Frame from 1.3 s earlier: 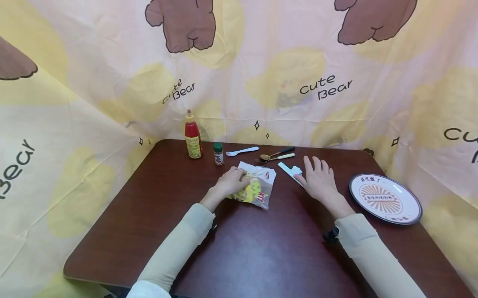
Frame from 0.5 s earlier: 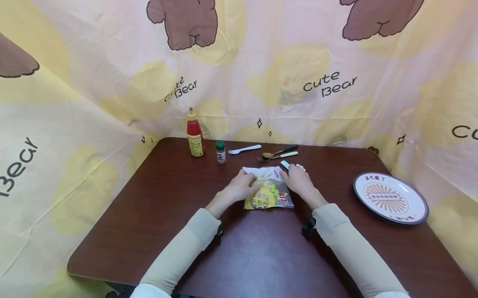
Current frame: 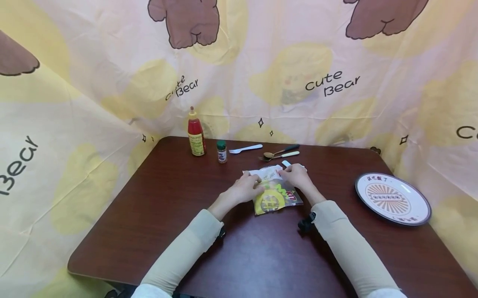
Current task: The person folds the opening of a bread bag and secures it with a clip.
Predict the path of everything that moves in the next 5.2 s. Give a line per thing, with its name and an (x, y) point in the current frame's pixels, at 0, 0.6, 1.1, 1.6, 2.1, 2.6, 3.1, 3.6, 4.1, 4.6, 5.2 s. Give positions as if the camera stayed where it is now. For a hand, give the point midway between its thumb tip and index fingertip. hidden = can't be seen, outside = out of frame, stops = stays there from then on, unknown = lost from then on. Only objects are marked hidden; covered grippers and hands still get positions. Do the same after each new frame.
left hand: (267, 186) (271, 169) (274, 163) (271, 167) stops

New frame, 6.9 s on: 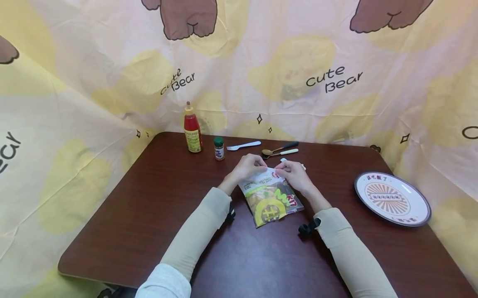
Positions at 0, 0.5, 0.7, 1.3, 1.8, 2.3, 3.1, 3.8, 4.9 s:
right hand: (280, 170) (279, 170) (280, 169) (279, 170) (280, 172) (279, 169) (280, 175) (286, 179) (302, 162)

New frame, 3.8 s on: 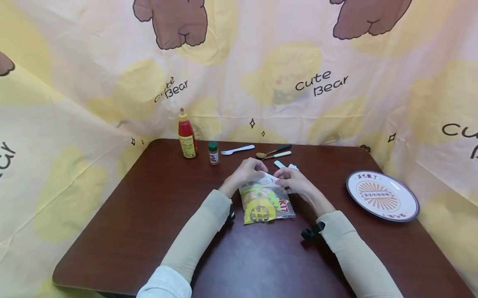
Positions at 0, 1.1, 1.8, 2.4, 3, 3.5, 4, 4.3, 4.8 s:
light blue bag clip: (288, 171) (289, 173) (287, 175) (292, 178) (294, 180) stops
right hand: (279, 180) (295, 164) (292, 168) (296, 170) (297, 174) stops

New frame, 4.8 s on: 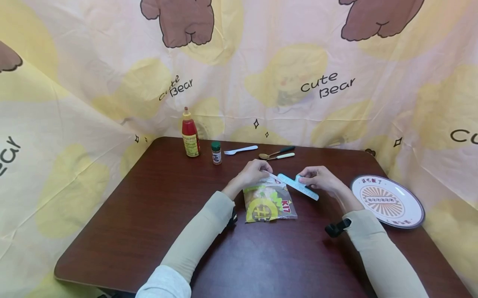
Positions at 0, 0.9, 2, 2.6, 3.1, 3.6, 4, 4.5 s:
light blue bag clip: (298, 185) (295, 185) (293, 184) (291, 182) (288, 181) (283, 177) (282, 175) (280, 172)
right hand: (302, 179) (299, 177) (297, 176) (295, 175) (292, 173) (287, 169) (287, 166) (286, 164)

